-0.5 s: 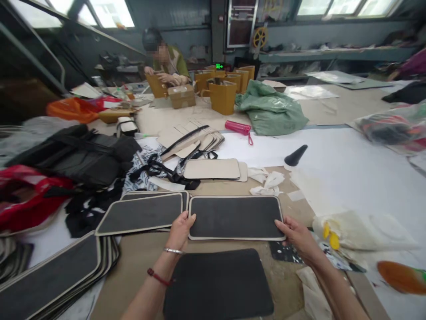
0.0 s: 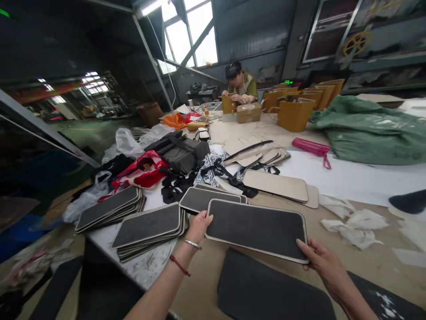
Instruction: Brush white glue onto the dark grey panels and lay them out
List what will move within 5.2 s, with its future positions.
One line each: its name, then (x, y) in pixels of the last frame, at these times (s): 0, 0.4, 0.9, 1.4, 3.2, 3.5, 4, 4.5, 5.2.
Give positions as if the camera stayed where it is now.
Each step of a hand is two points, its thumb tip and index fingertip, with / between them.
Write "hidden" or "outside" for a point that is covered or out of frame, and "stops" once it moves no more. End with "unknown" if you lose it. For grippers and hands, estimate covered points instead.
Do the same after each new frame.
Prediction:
grey panel with beige border: (256, 230) (227, 212) (216, 199) (212, 199) stops
yellow-handled glue brush: outside outside outside hidden outside outside outside outside (260, 276)
left hand: (216, 216)/(215, 214) (197, 200)/(197, 200) (194, 189)/(195, 189) (192, 188)/(192, 189) (230, 305)/(233, 277) (234, 306)/(235, 278) (235, 310)/(239, 283) (236, 308)/(241, 290) (229, 305)/(239, 295)
right hand: (295, 241)/(300, 251) (256, 221)/(260, 228) (239, 206)/(245, 215) (233, 205)/(236, 212) outside outside outside outside (268, 275)/(269, 278)

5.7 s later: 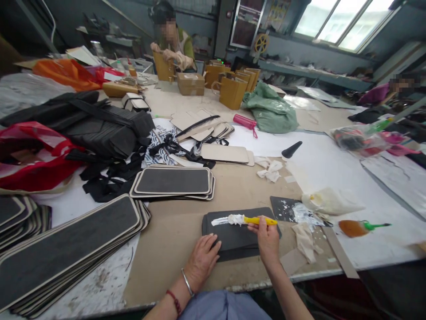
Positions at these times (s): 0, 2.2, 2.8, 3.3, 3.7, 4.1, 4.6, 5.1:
yellow-handled glue brush: (252, 220) (255, 229) (269, 235) (295, 238) (295, 231) (247, 243) (256, 257) (241, 242)
left hand: (215, 253)/(221, 244) (202, 238)/(200, 237) (217, 247)/(213, 257) (217, 250)/(207, 258) (218, 245)/(206, 243) (218, 251)/(209, 249) (213, 256)/(211, 249) (216, 263)/(216, 249)
right hand: (261, 216)/(259, 218) (267, 225)/(262, 224) (277, 231)/(271, 233) (302, 241)/(298, 239) (300, 235)/(295, 231) (254, 249)/(248, 236) (264, 267)/(258, 255) (244, 241)/(241, 238)

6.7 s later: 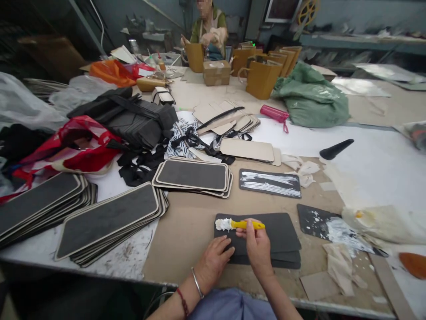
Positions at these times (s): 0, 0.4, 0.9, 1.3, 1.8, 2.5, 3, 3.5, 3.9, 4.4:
yellow-handled glue brush: (240, 225) (289, 226) (334, 244) (259, 257) (302, 258) (311, 242) (293, 254) (217, 261) (296, 246) (291, 275)
dark grey panel: (258, 234) (258, 234) (258, 234) (258, 234) (258, 234) (258, 234) (258, 234) (252, 239) (246, 242) (244, 244)
left hand: (228, 257)/(235, 250) (224, 253)/(235, 250) (226, 254)/(233, 251) (216, 253)/(223, 250) (212, 248)/(223, 246) (220, 256)/(226, 252) (215, 260)/(221, 254) (214, 251)/(208, 249) (209, 255)/(205, 251) (212, 257)/(205, 256)
right hand: (251, 222)/(249, 222) (299, 224)/(295, 226) (344, 244)/(336, 244) (269, 259)/(263, 255) (313, 258)/(306, 260) (313, 254)/(306, 244) (294, 261)/(289, 250) (223, 269)/(212, 260) (297, 257)/(292, 245) (301, 285)/(293, 270)

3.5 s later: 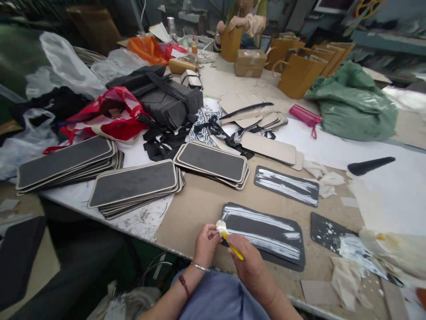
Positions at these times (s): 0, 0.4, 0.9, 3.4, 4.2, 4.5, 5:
yellow-handled glue brush: (230, 241) (312, 248) (300, 273) (348, 257) (295, 237) (320, 247) (274, 223)
dark grey panel: (262, 233) (255, 233) (252, 235) (267, 144) stops
left hand: (224, 234)/(218, 231) (219, 236)/(214, 232) (221, 238)/(214, 236) (229, 244)/(239, 237) (228, 243)/(237, 240) (229, 242)/(238, 240) (230, 239)/(238, 239)
right hand: (234, 250)/(226, 239) (311, 258)/(307, 246) (309, 284)/(304, 268) (368, 262)/(358, 262) (308, 238)/(301, 238) (333, 249)/(322, 248) (286, 225)/(280, 225)

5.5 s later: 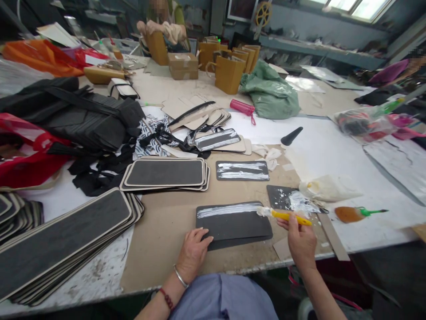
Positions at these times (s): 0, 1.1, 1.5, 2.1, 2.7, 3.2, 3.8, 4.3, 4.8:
yellow-handled glue brush: (284, 216) (322, 186) (292, 200) (229, 229) (271, 236) (300, 235) (269, 230) (216, 236) (232, 228)
left hand: (203, 243)/(213, 240) (202, 234)/(196, 226) (198, 234)/(199, 229) (195, 233)/(195, 233) (194, 235)/(196, 239) (197, 237)/(202, 240) (202, 233)/(199, 236) (199, 235)/(199, 235) (198, 236)/(198, 235)
right hand: (287, 215)/(284, 217) (324, 187)/(321, 187) unknown

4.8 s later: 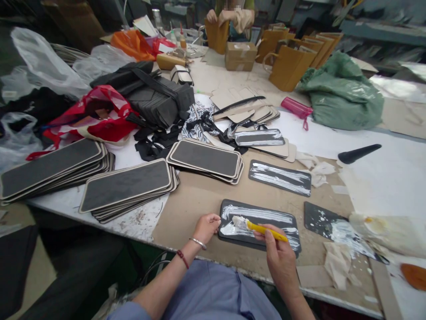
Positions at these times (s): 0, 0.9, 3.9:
yellow-handled glue brush: (260, 229) (252, 211) hidden
dark grey panel: (258, 228) (261, 226) (203, 152)
left hand: (220, 223)/(220, 223) (225, 224)/(223, 224) (228, 234)/(229, 227)
right hand: (264, 231)/(260, 228) (264, 213)/(258, 211) unknown

